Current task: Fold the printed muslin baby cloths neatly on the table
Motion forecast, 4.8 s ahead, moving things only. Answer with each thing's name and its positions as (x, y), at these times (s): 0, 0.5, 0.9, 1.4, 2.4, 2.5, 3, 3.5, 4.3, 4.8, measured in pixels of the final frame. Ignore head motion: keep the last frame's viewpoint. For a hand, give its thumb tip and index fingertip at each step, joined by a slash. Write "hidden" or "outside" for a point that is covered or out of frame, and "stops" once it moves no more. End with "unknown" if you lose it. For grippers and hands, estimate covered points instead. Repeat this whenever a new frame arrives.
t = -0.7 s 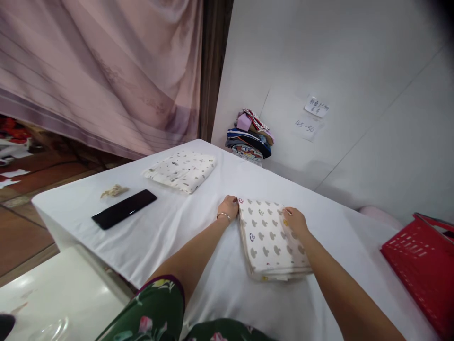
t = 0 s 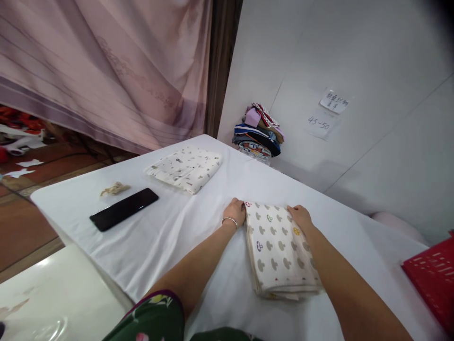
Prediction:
right hand: (289, 207)/(291, 212) (294, 211)/(294, 211) (272, 207)/(269, 206) (255, 203)/(251, 204) (250, 201)/(246, 203) (249, 202)/(246, 205) (252, 202)/(247, 205) (255, 203)/(252, 199) (283, 212)/(282, 206) (257, 230)/(256, 214)

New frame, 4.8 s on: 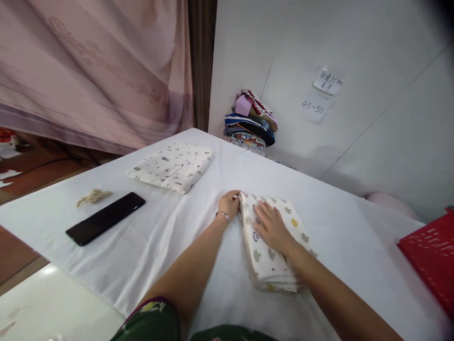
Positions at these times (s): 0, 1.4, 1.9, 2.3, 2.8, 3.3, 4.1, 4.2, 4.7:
right hand: (254, 225)/(252, 208) (312, 246)/(311, 237) (315, 274)/(310, 261) (295, 285)/(288, 277) (296, 291)/(287, 285) (295, 287)/(287, 279) (296, 284)/(286, 276) (299, 284)/(288, 278) (294, 287)/(286, 291)

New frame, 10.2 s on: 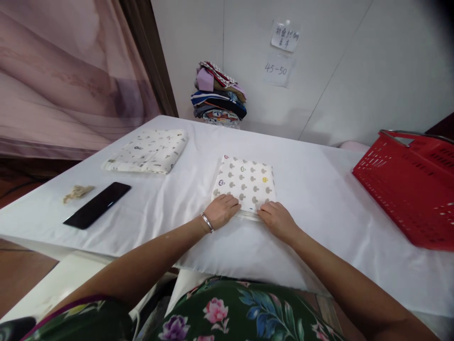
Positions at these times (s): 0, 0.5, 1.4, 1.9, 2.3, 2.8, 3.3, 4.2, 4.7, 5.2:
left hand: (236, 207)/(239, 208) (237, 209)/(238, 208) (240, 206)/(238, 208) (242, 210)/(239, 207) (240, 207)/(239, 207) (237, 207)/(239, 208) (237, 207)/(238, 208) (243, 205)/(244, 207) (248, 206)/(247, 208) (247, 207)/(248, 209)
right hand: (263, 213)/(259, 217) (263, 215)/(258, 216) (263, 214)/(258, 213) (267, 210)/(259, 209) stops

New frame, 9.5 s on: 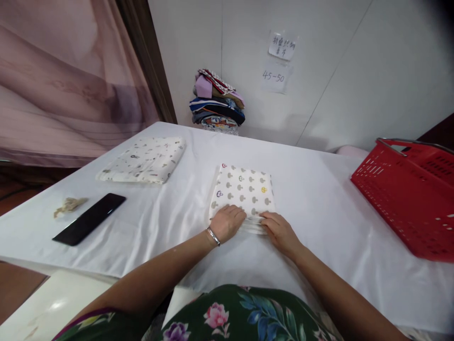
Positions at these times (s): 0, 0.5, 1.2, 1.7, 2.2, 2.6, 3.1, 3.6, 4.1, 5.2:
right hand: (266, 225)/(260, 225) (266, 225)/(261, 226) (266, 224)/(261, 225) (262, 224)/(255, 218) (263, 219)/(255, 215) (264, 218)/(255, 216) (258, 221)/(253, 213) (261, 217)/(254, 212) (260, 217)/(254, 217) (259, 219)/(253, 218)

